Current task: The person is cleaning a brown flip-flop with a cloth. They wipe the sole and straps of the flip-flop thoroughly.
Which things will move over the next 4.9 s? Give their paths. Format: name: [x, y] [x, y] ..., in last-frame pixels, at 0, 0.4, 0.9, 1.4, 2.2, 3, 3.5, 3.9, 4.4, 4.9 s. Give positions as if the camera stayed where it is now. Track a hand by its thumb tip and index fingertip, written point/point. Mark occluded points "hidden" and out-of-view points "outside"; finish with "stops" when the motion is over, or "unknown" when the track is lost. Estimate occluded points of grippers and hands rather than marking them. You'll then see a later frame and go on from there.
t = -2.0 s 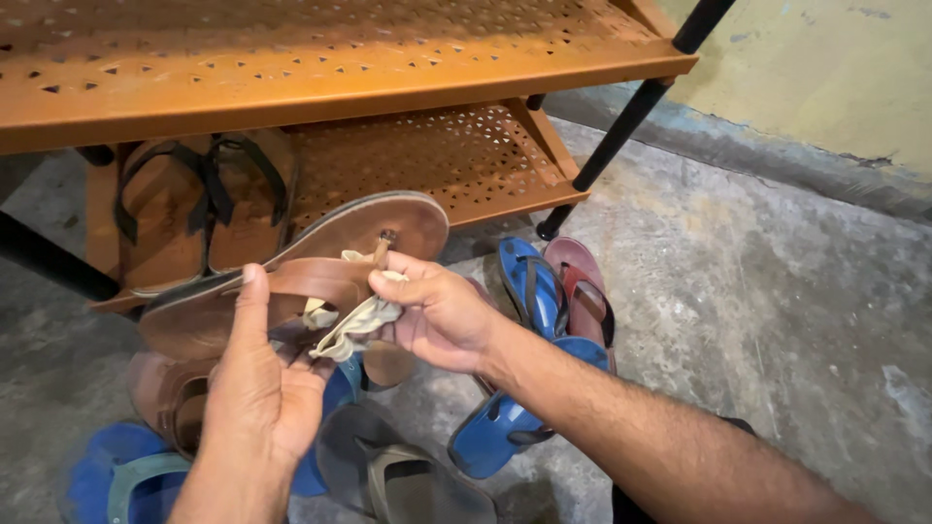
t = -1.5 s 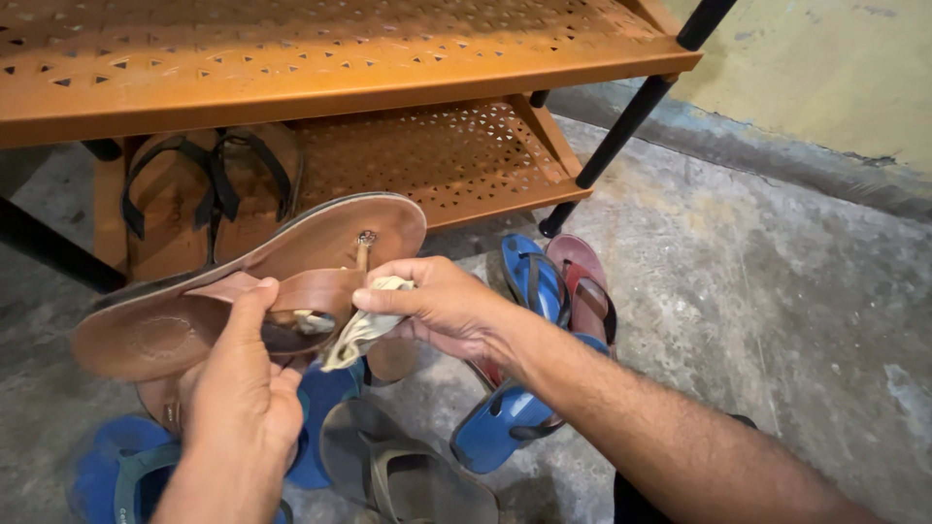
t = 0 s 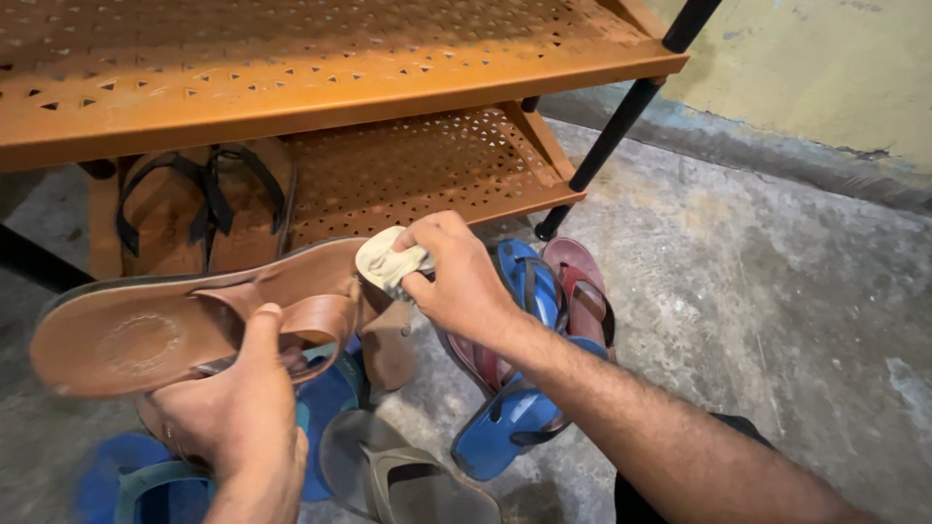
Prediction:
brown flip-flop: [226, 313] [264, 315] [250, 310] [271, 328] [271, 335] [273, 313] [286, 323] [283, 327] [294, 318] [325, 331]
cream cloth: [389, 261] [357, 294] [344, 282] [347, 307] [344, 315] [355, 302] [362, 313] [357, 296] [356, 315] [324, 351]
left hand: [266, 301]/[186, 324] [322, 315]/[249, 352] [302, 313]/[224, 336] [333, 327]/[256, 363] [335, 337]/[267, 378] [329, 329]/[248, 372] [329, 340]/[240, 362] [330, 335]/[269, 372] [342, 339]/[234, 354] [356, 378]/[281, 359]
right hand: [407, 273]/[402, 250] [373, 310]/[359, 275] [375, 305]/[351, 267] [373, 326]/[342, 300] [355, 338]/[343, 307] [364, 316]/[360, 283] [372, 326]/[363, 289] [371, 310]/[365, 277] [367, 326]/[356, 295] [342, 359]/[321, 338]

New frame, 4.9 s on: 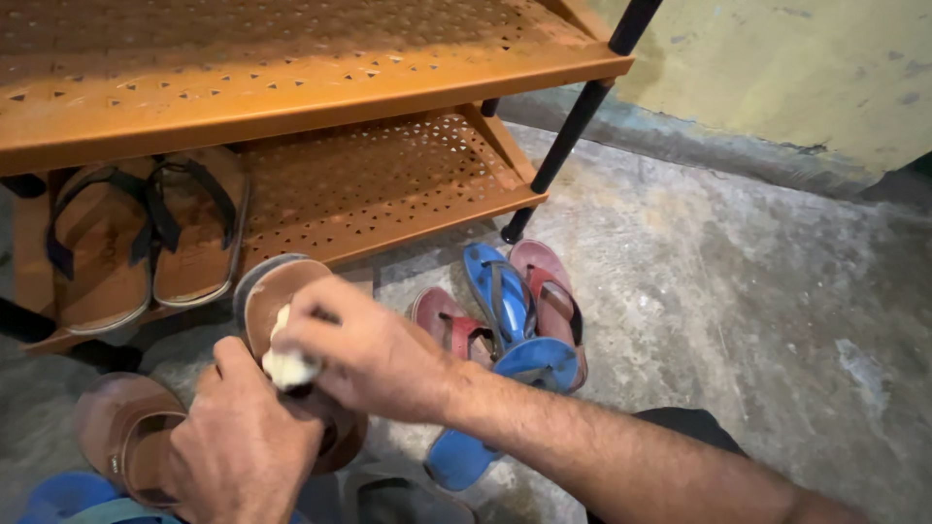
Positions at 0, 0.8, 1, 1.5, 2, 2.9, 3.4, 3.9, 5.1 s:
brown flip-flop: [291, 338] [325, 355] [283, 318] [282, 321] [248, 293] [225, 316] [224, 327] [237, 318] [236, 320]
cream cloth: [288, 360] [320, 286] [300, 321] [307, 341] [317, 263] [379, 281] [354, 298] [355, 291] [397, 238]
left hand: [327, 385]/[243, 370] [319, 369]/[275, 373] [297, 356]/[255, 366] [305, 354]/[255, 343] [261, 332]/[205, 326] [242, 346]/[242, 356] [246, 356]/[245, 347] [265, 355]/[269, 350] [264, 350]/[266, 344]
right hand: [309, 367]/[285, 346] [335, 303]/[326, 264] [321, 353]/[297, 326] [331, 347]/[306, 323] [354, 270]/[346, 236] [401, 287]/[374, 275] [354, 281]/[353, 271] [353, 274]/[346, 267] [404, 227]/[409, 215]

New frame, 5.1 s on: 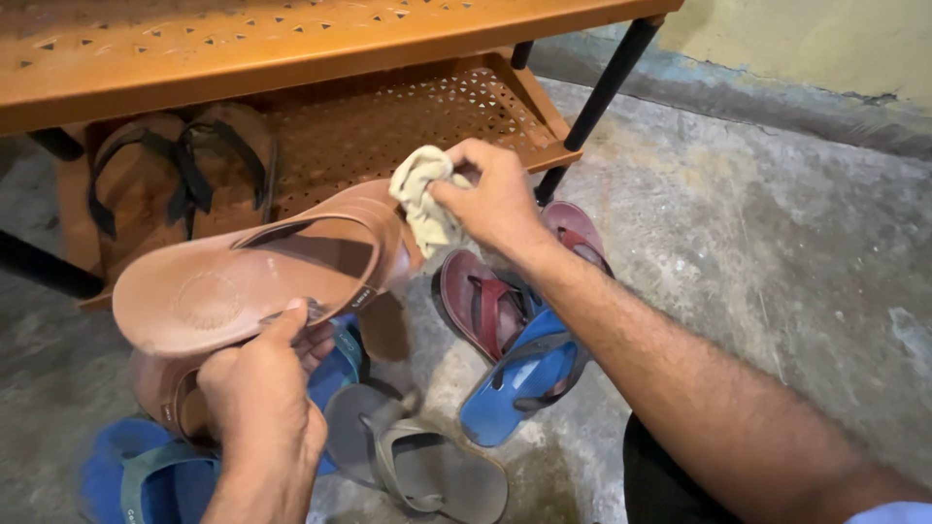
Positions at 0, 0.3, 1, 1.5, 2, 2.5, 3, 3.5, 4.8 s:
brown flip-flop: [269, 277] [291, 263] [260, 271] [278, 273] [365, 302] [292, 322] [300, 314] [313, 313] [326, 312]
cream cloth: [425, 196] [387, 215] [434, 214] [388, 264] [387, 268] [420, 227] [387, 288] hidden hidden
left hand: [297, 305]/[299, 301] [317, 302]/[290, 344] [286, 302]/[284, 300] [301, 311]/[304, 305] [384, 324]/[335, 238] [319, 319]/[276, 307] [306, 307]/[274, 312] [313, 300]/[288, 297] [337, 309]/[312, 308]
right hand: [432, 185]/[437, 173] [398, 227]/[391, 213] [448, 186]/[453, 184] [358, 265]/[351, 240] [402, 314]/[377, 290] [411, 245]/[403, 230] [399, 286]/[383, 245] [370, 327]/[322, 314] [383, 350]/[364, 342]

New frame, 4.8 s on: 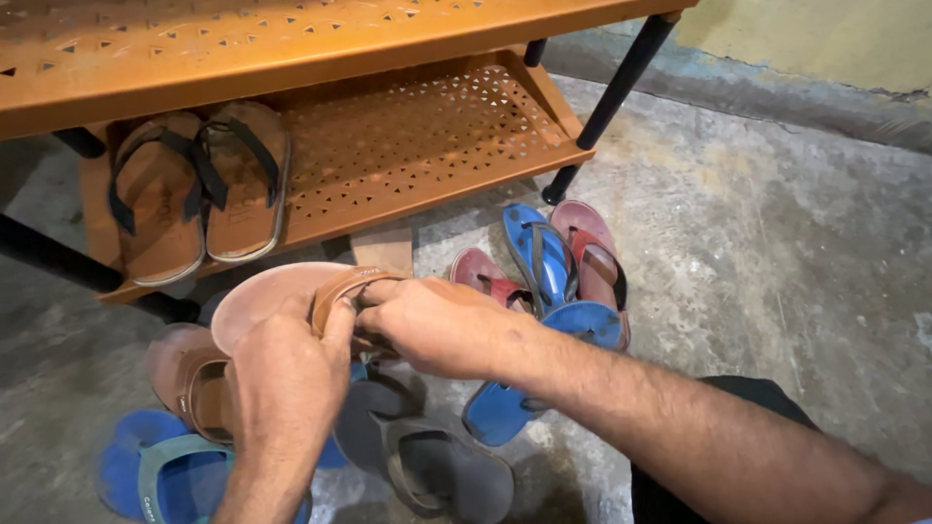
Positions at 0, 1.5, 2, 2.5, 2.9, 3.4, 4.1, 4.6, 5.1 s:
brown flip-flop: [335, 309] [234, 289] [263, 294] [294, 289] [288, 293] [367, 320] [215, 269] [211, 270] [335, 322]
cream cloth: hidden [425, 254] [399, 255] [328, 289] [408, 237] [337, 244] [406, 308] [402, 259] [372, 248]
left hand: [346, 306]/[321, 304] [257, 277]/[221, 264] [250, 294]/[215, 276] [340, 321]/[341, 286] [320, 297]/[322, 291] [397, 322]/[384, 322] [195, 258]/[202, 243] [246, 271]/[236, 277] [373, 308]/[360, 299]
right hand: [391, 348]/[372, 339] [448, 263]/[425, 247] [419, 265]/[416, 238] [366, 312]/[334, 287] [417, 243]/[409, 217] [383, 264]/[351, 235] [420, 326]/[407, 297] [415, 271]/[421, 238] [382, 268]/[373, 229]

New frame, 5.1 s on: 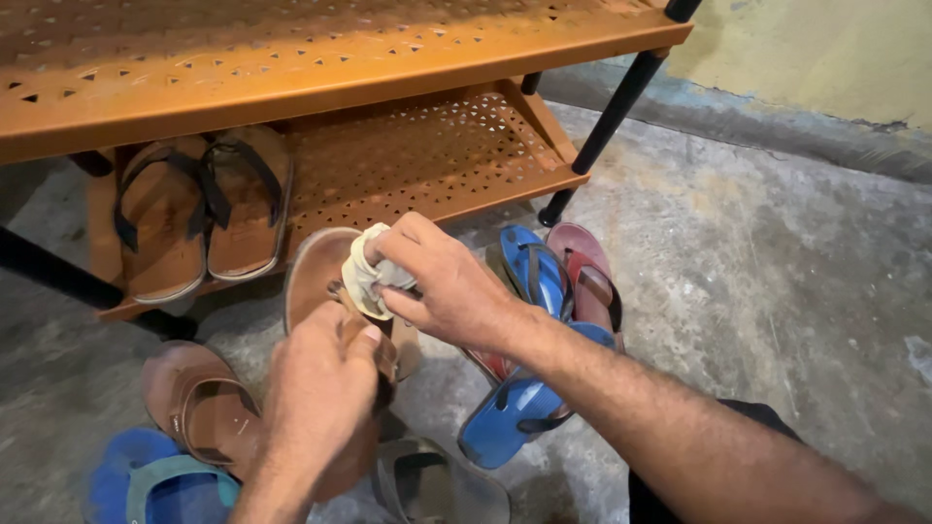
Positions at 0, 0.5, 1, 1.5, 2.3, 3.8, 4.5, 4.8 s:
brown flip-flop: [335, 342] [326, 338] [328, 348] [362, 341] [330, 261] [234, 331] [255, 325] [297, 345]
cream cloth: [373, 271] [373, 294] [388, 318] [387, 234] [441, 221] [421, 251] [365, 272] [308, 282]
left hand: [373, 329]/[360, 320] [358, 330]/[344, 327] [351, 333]/[339, 328] [383, 358]/[369, 345] [283, 297]/[279, 332] [273, 315]/[265, 312] [336, 314]/[327, 328] [387, 346]/[376, 347]
right hand: [382, 290]/[374, 253] [396, 316]/[373, 289] [399, 333]/[388, 308] [401, 249]/[405, 219] [423, 226]/[427, 205] [420, 262]/[413, 233] [381, 286]/[358, 253] [352, 329]/[314, 297]

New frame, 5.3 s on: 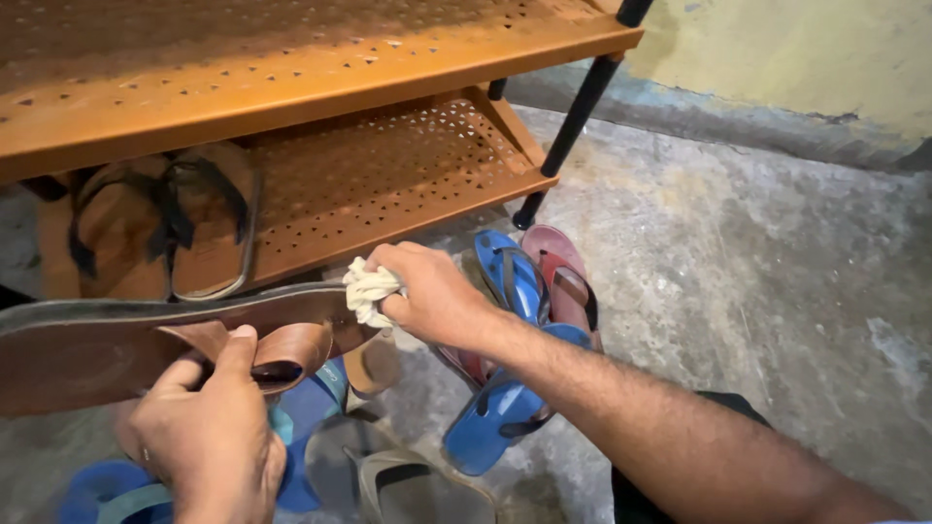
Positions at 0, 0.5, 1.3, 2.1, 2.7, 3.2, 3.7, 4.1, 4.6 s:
brown flip-flop: [189, 346] [176, 357] [209, 368] [225, 355] [230, 352] [221, 326] [204, 313] [283, 308] [304, 348]
cream cloth: [370, 291] [388, 251] [363, 261] [339, 315] [374, 280] [373, 277] [354, 296] [348, 273] [387, 230]
left hand: [242, 333]/[240, 338] [218, 328]/[223, 332] [226, 342]/[231, 347] [229, 346]/[240, 351] [222, 348]/[236, 354] [232, 321]/[232, 326] [289, 323]/[266, 323] [333, 360]/[305, 339] [350, 378]/[320, 354]
right hand: [389, 298]/[371, 272] [403, 255]/[398, 230] [381, 290]/[367, 256] [359, 352]/[339, 317] [384, 276]/[376, 237] [373, 283]/[365, 259] [366, 309]/[365, 282] [355, 274]/[345, 244] [398, 236]/[393, 215]

